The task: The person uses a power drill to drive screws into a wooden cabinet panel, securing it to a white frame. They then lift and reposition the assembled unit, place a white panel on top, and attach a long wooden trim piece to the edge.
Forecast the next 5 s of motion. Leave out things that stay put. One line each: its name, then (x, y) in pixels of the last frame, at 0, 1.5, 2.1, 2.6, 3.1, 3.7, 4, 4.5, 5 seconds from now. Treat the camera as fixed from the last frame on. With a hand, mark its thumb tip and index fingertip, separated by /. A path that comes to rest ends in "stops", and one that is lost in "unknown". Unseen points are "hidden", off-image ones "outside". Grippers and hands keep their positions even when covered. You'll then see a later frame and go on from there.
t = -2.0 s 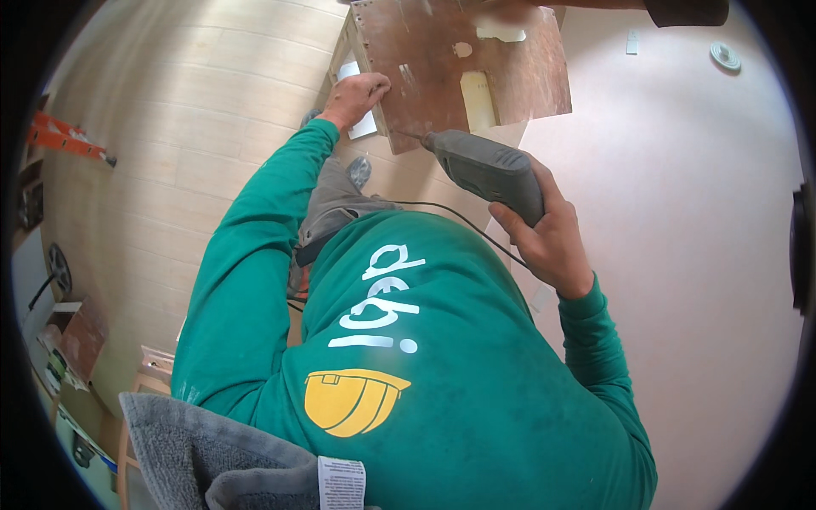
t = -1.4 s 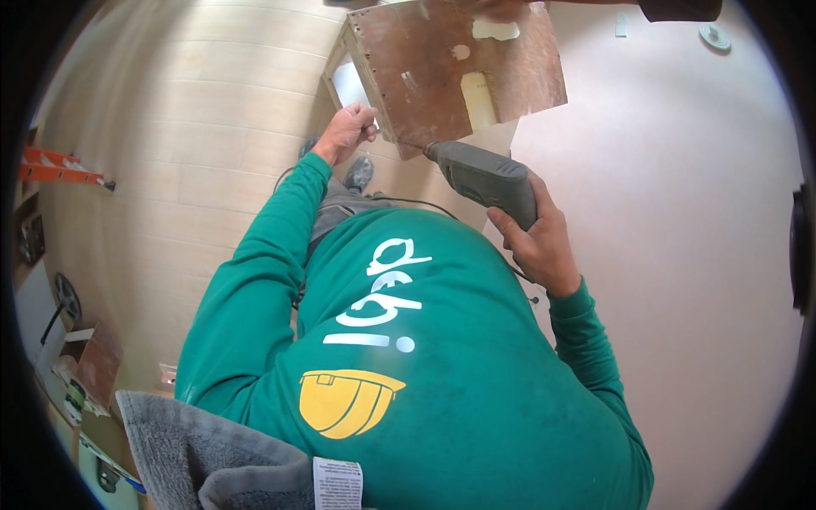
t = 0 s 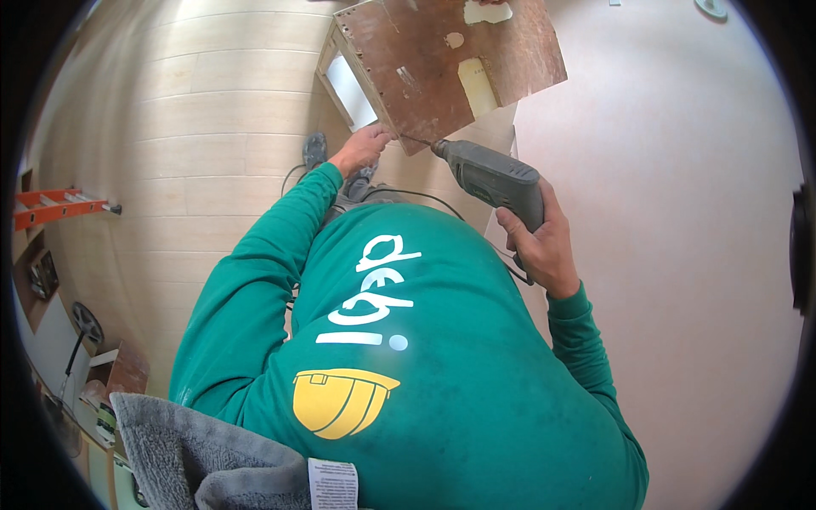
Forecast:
grey corded power drill: (497, 178) (559, 162) (578, 126) (576, 132) (578, 131) (621, 88) (616, 83) (628, 71) (607, 31)
left hand: (390, 136)/(395, 139) (411, 129)/(408, 126) (315, 256)/(314, 245) (413, 297)/(409, 287) (414, 299)/(420, 289) (461, 111)/(452, 106) (510, 73)/(503, 73) (514, 75)/(513, 76) (439, 71)/(436, 72)
right hand: (503, 213)/(521, 172) (572, 193)/(579, 159) (596, 144)/(589, 117) (593, 144)/(587, 123) (595, 143)/(590, 124) (629, 102)/(625, 83) (625, 97)/(620, 77) (640, 85)/(634, 69) (626, 48)/(613, 26)

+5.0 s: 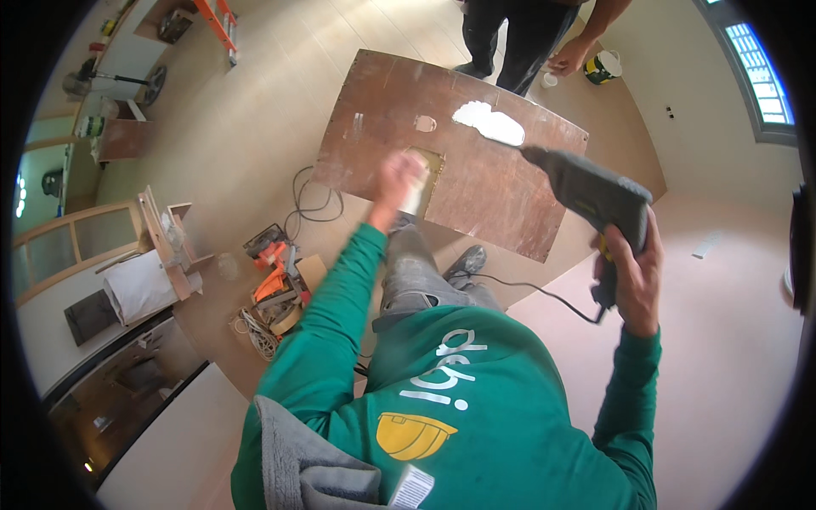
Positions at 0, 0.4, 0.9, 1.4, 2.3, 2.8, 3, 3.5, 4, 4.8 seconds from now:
grey corded power drill: (599, 195) (431, 35) (381, 30) (377, 28) (365, 12) (359, 2) (356, 2) (595, 118) (662, 210) (677, 173)
left hand: (416, 161)/(419, 162) (379, 68)/(373, 65) (377, 68)/(378, 64) (377, 68)/(376, 63) (378, 69)/(376, 64) (381, 69)/(377, 58) (386, 66)/(384, 58) (373, 77)/(383, 79) (504, 182)/(497, 169) (509, 177)/(507, 154)
right hand: (613, 230)/(620, 198) (430, 47)/(455, 35) (373, 42)/(407, 24) (369, 39)/(403, 21) (357, 22)/(386, 1) (349, 10)/outside (344, 9)/outside (593, 135)/(627, 132) (662, 228)/(675, 215) (679, 189)/(685, 169)

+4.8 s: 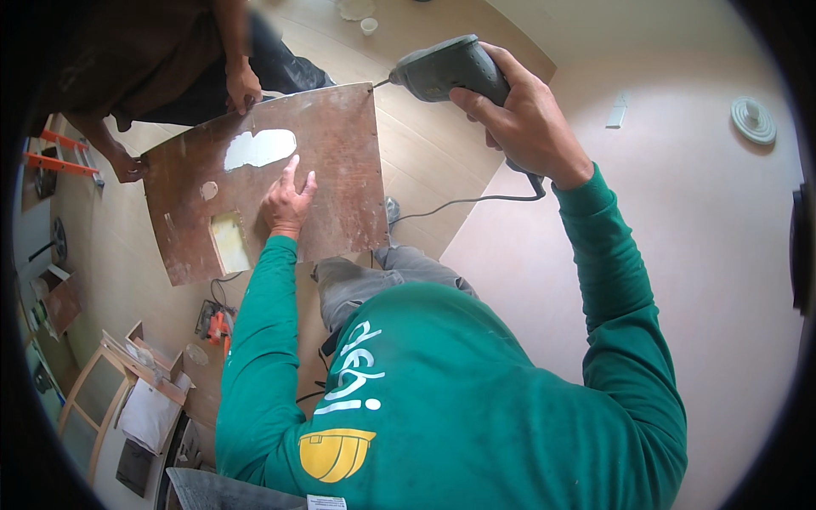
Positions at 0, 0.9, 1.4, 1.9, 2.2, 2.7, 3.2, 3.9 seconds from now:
grey corded power drill: (453, 73) (374, 116) (360, 122) (355, 192) (387, 189) (407, 190) (426, 139) (443, 96)
left hand: (312, 175)/(296, 156) (312, 172)/(300, 154) (319, 175)/(309, 156) (319, 142)/(343, 162) (359, 124)/(397, 154) (372, 125)/(412, 154) (377, 91)/(409, 112) (386, 71)/(413, 89)
right hand: (458, 95)/(472, 56) (382, 137)/(372, 86) (369, 151)/(364, 91) (380, 243)/(349, 188) (415, 241)/(383, 187) (435, 247)/(410, 187) (444, 182)/(440, 100) (459, 125)/(446, 58)

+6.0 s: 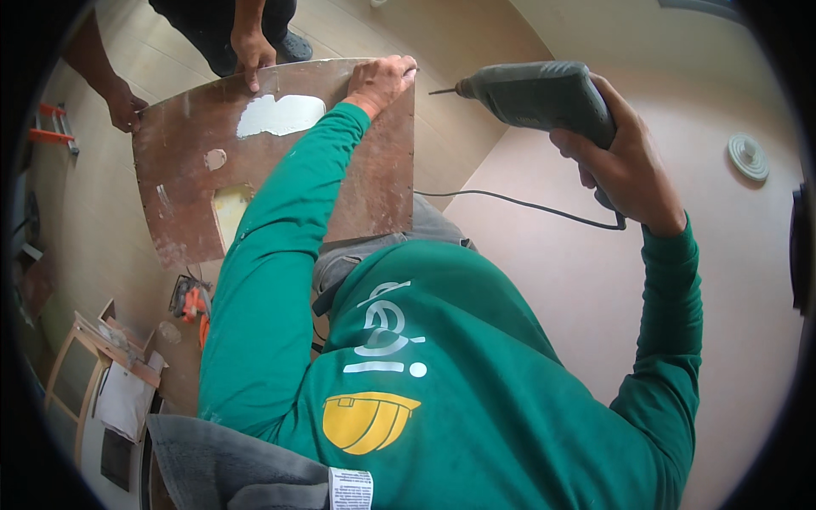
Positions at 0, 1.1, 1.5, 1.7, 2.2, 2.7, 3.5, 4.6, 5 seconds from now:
grey corded power drill: (542, 99) (500, 112) (497, 118) (507, 123) (512, 198) (493, 196) (489, 205) (478, 254) (479, 254)
left hand: (413, 72)/(410, 66) (404, 157)/(414, 167) (408, 126)/(406, 113) (417, 109)/(411, 106) (363, 106)/(378, 114) (366, 121)/(369, 140) (376, 126)/(383, 127) (379, 126)/(385, 123) (402, 180)/(410, 169)
right hand: (557, 136)/(563, 83) (508, 148)/(511, 91) (509, 156)/(514, 94) (518, 164)/(529, 100) (521, 236)/(538, 177) (505, 229)/(517, 170) (499, 246)/(509, 183) (478, 291)/(495, 234) (480, 292)/(501, 232)

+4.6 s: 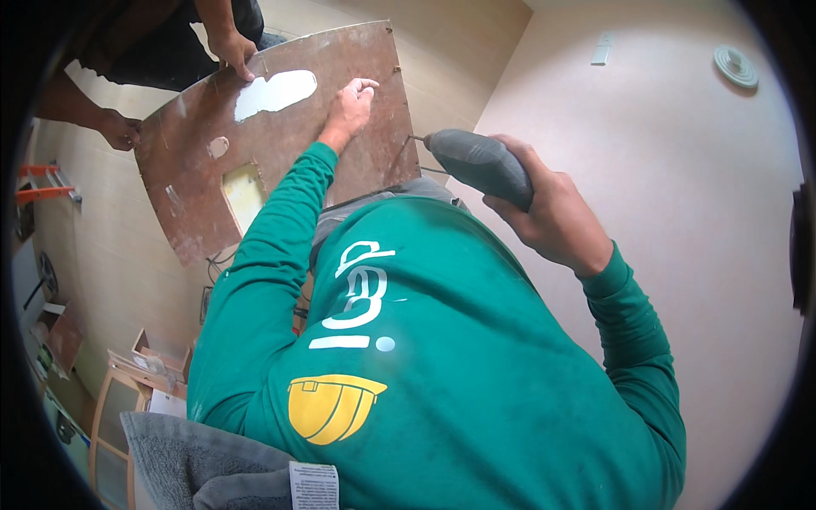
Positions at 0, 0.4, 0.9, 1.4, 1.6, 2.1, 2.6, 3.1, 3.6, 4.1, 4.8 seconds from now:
grey corded power drill: (482, 163) (482, 160) (519, 190) (508, 212) (499, 213) (481, 215) (492, 219) (521, 234) (522, 209) (511, 192) (483, 198)
left hand: (369, 89)/(374, 86) (402, 135)/(407, 123) (416, 136)/(409, 133) (400, 101)/(391, 123) (395, 107)/(386, 129) (399, 116)/(390, 131) (418, 172)/(421, 164) (421, 164)/(412, 160) (343, 185)/(354, 194) (324, 179)/(325, 197) (408, 131)/(405, 148)
right hand: (491, 201)/(494, 140) (493, 199)/(498, 135) (526, 228)/(537, 166) (511, 245)/(525, 194) (503, 246)/(517, 194) (485, 248)/(498, 191) (496, 254)/(511, 197) (524, 271)/(544, 222) (525, 233)/(534, 200) (516, 211)/(520, 182) (486, 213)/(491, 187)

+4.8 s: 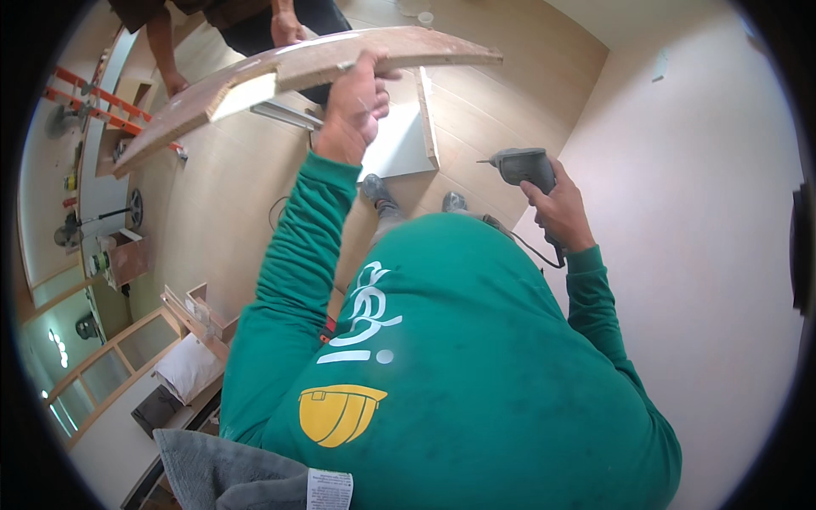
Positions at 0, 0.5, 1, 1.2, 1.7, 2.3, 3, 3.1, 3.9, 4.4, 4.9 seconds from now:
grey corded power drill: (527, 168) (534, 168) (531, 169) (525, 158) (527, 157) (502, 194) (561, 190) (566, 191) (568, 175) (552, 152) (458, 121)
brown wooden panel with cutout: (303, 66) outside outside outside stops
white panel with raw wooden edge: (427, 117) (427, 117) (427, 117) (427, 117) (427, 117) (427, 117) (427, 117) (409, 94) (414, 80) (413, 111) (367, 86)
left hand: (382, 44)/(392, 70) outside (423, 56)/(434, 78) (359, 209)/(370, 211) (295, 329)/(297, 312) (306, 306)/(315, 308) (443, 182)/(418, 167) (448, 171)/(429, 162) (404, 161)/(391, 165) (377, 214)/(371, 212) (356, 233)/(349, 237)
right hand: (527, 185)/(540, 160) (532, 183)/(546, 160) (531, 183)/(545, 159) (527, 173)/(538, 153) (526, 164)/(538, 152) (499, 201)/(519, 188) (559, 197)/(569, 191) (567, 198)/(575, 191) (568, 181)/(577, 170) (548, 157)/(557, 145) (461, 127)/(467, 107)

